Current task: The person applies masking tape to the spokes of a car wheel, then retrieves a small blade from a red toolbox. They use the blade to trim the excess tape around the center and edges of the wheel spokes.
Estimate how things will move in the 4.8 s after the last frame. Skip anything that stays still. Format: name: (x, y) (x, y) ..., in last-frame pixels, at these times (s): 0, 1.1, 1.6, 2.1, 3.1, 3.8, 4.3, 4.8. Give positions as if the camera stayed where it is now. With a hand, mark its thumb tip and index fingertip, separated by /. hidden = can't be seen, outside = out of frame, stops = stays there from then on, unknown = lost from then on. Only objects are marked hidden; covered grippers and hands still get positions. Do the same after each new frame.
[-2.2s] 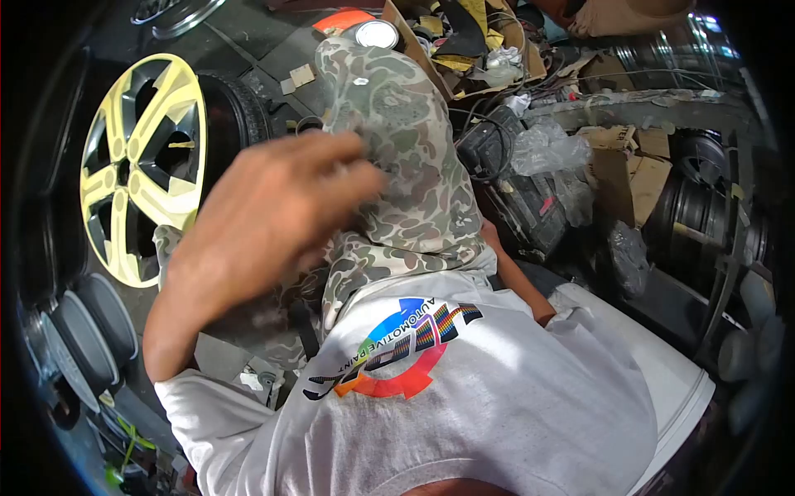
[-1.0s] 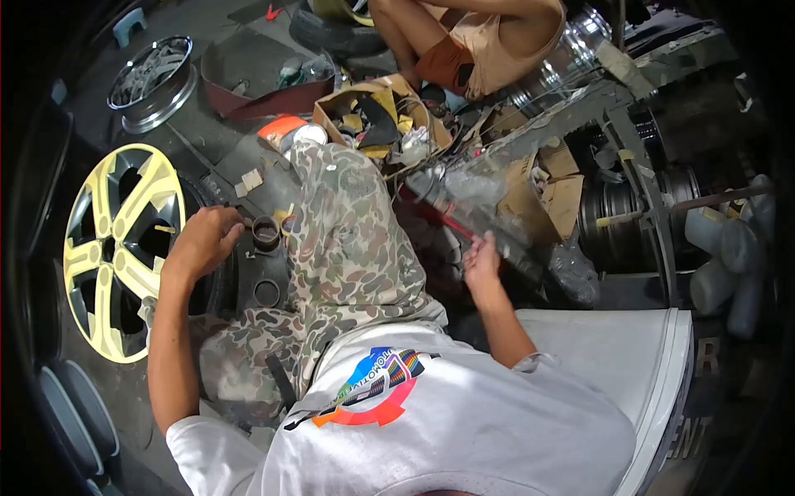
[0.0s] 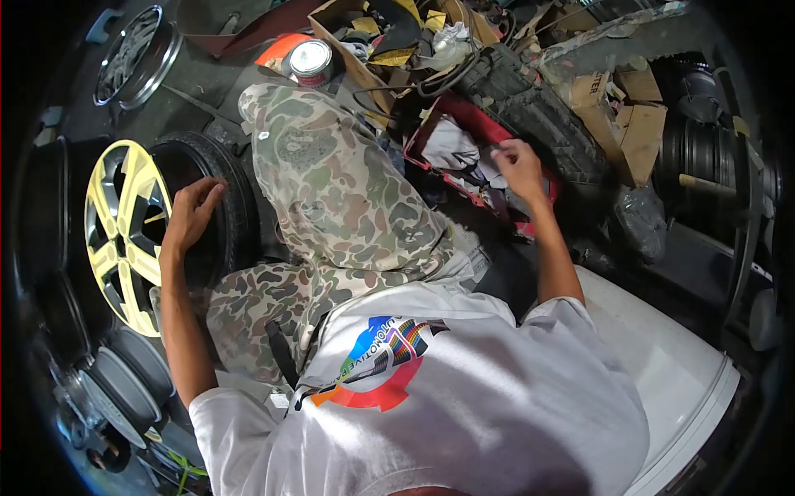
white rag: (452, 149) (425, 161) (463, 203) (439, 169) (443, 180) (424, 156) stops
gray sandpaper sheet: (508, 198) (508, 198) (508, 198) (508, 198) (508, 198) (474, 203) (468, 188) (462, 189)
left hand: (220, 188)/(221, 187) (213, 193)/(214, 196) (167, 188)/(174, 187) (99, 271)/(108, 268) (126, 271)/(139, 274) (130, 275)/(141, 278) (130, 282)/(141, 283) (133, 282)/(144, 285)
right hand: (494, 154)/(503, 145) (427, 182)/(424, 149) (478, 227)/(484, 219) (453, 200)/(466, 178) (439, 179)/(455, 169) (480, 213)/(492, 219) (458, 170)/(458, 178) (471, 197)/(466, 200)

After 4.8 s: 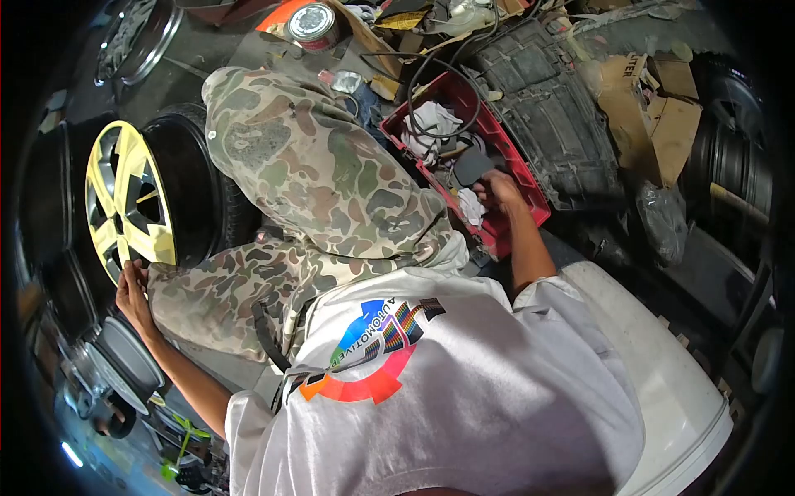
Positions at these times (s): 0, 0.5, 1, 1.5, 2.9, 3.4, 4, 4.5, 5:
white rag: (431, 130) (431, 130) (431, 130) (431, 130) (431, 130) (431, 130) (428, 131) (468, 186) (462, 196)
right hand: (484, 174)/(479, 177) (474, 209)/(474, 210) (473, 154)/(467, 143) (479, 209)/(486, 202) (466, 140)/(474, 141) (460, 159)/(471, 133) (435, 147)/(444, 136) (484, 200)/(494, 187) (455, 128)/(452, 113)

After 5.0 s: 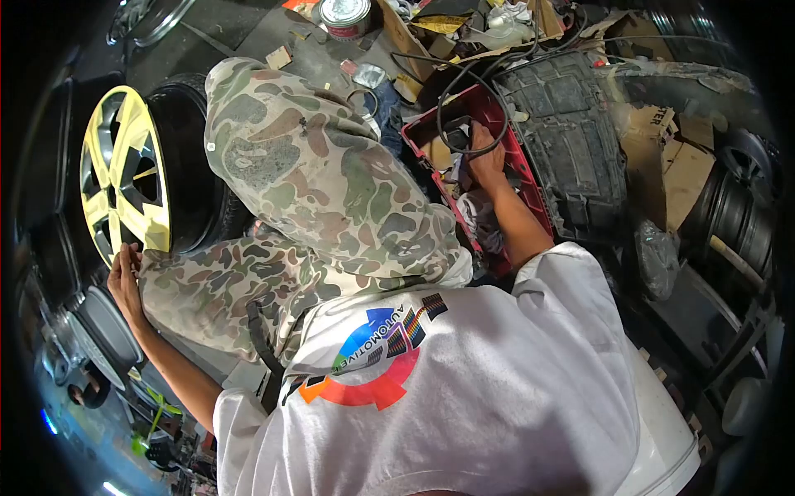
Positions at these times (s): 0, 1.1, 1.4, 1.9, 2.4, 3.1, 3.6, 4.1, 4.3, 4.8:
tan sanding disc: (439, 153) (438, 152) (458, 163) (478, 193) hidden hidden hidden (461, 201) stops
right hand: (473, 142)/(473, 126) (437, 158)/(457, 144) (460, 183)/(473, 177) (480, 199)/(495, 185) (438, 135)/(460, 110) (465, 193)/(469, 185) (462, 144)/(475, 130) (477, 203)/(473, 199) (474, 216)/(473, 213) (486, 171)/(489, 176)

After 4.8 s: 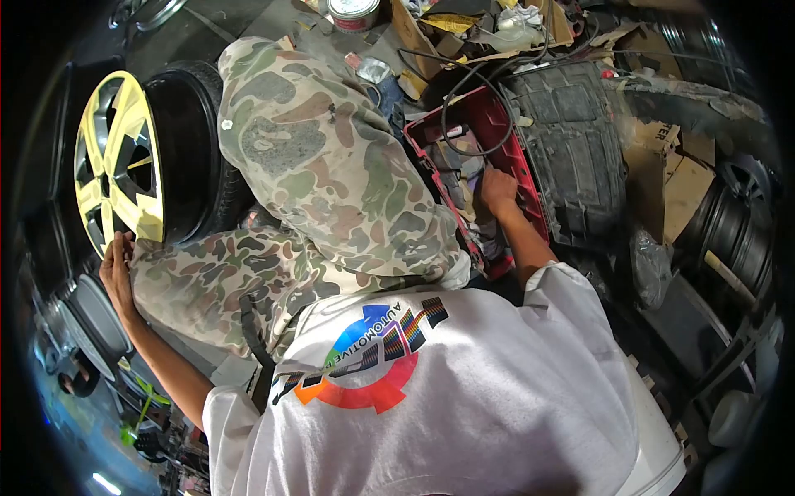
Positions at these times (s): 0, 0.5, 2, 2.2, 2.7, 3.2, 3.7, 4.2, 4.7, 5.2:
small metal blade: hidden hidden hidden hidden hidden hidden hidden outside (119, 103) (133, 82)
left hand: (118, 235)/(128, 235) (120, 235)/(130, 235) (206, 82)/(257, 78) (204, 91)/(248, 84) (197, 101)/(242, 91) (184, 132)/(223, 122) (119, 196)/(141, 192) (75, 247)/(92, 244) (97, 242)/(106, 250) (126, 236)/(128, 243)
right hand: (485, 173)/(488, 178) (495, 217)/(496, 224) (496, 184)/(500, 179) (492, 186)/(494, 177) (460, 203)/(447, 184) (460, 184)/(463, 173) (462, 146)/(458, 140) (332, 19)/(361, 20) (116, 129)/(132, 111) (134, 106)/(151, 91)

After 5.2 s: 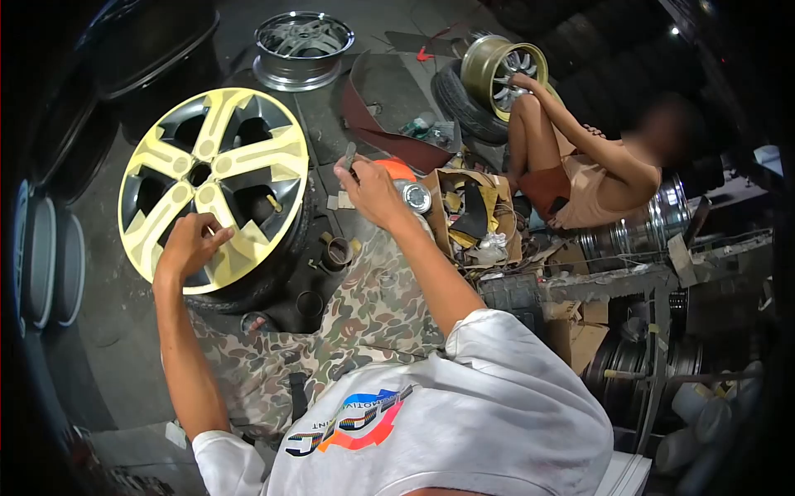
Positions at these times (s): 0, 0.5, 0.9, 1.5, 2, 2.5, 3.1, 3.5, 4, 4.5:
small metal blade: (349, 156) (349, 161) (339, 159) (351, 165) (349, 167) (310, 134) (189, 166) (186, 166) (202, 168) (214, 174)
left hand: (229, 233)/(214, 238) (256, 235)/(223, 205) (248, 214)/(216, 193) (240, 207)/(209, 187) (268, 193)/(245, 183) (329, 247)/(319, 244) (329, 257)/(338, 238) (325, 251)/(334, 234) (319, 256)/(331, 235) (321, 270)/(332, 248)
right hand: (341, 172)/(347, 174) (339, 172)/(342, 173) (327, 173)/(333, 175) (345, 180)/(348, 177) (349, 179)/(355, 180) (288, 153)/(286, 149) (187, 183)/(188, 184) (187, 185)/(187, 187) (196, 189)/(198, 186) (200, 194)/(202, 192)

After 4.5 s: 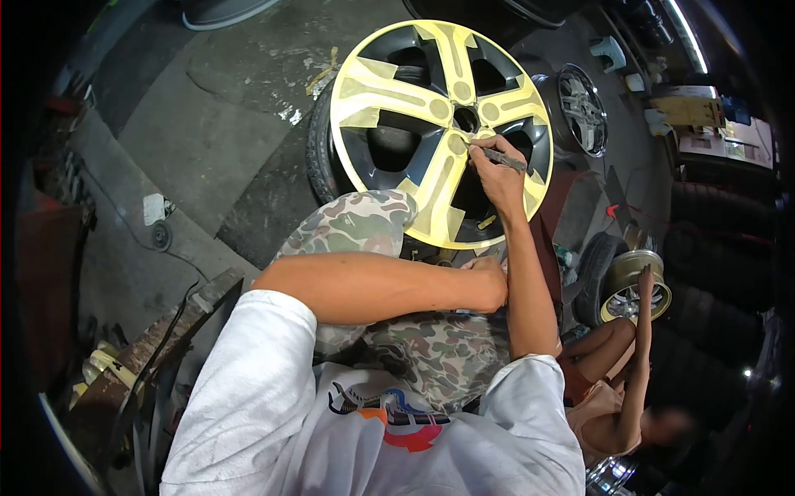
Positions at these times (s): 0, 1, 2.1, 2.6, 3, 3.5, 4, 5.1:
car wheel masked with yellow tape: (462, 122) (462, 122) (459, 121) (464, 172) (465, 193) (460, 208) stops
small metal blade: (501, 157) (548, 189) (521, 246) (540, 234) (540, 251) (524, 256) (536, 287) (486, 286)
left hand: (462, 302)/(479, 295) (492, 272)/(472, 258) (451, 88)/(419, 85) (456, 198)/(415, 165) (453, 219)/(411, 192) (444, 239)/(409, 214) (464, 263)/(458, 244) (446, 268)/(464, 244)
right hand: (474, 149)/(473, 148) (525, 167)/(524, 163) (515, 229)/(502, 228) (540, 229)/(537, 229) (540, 244)/(536, 245) (523, 252)/(521, 252) (541, 277)/(540, 270) (483, 273)/(487, 274)

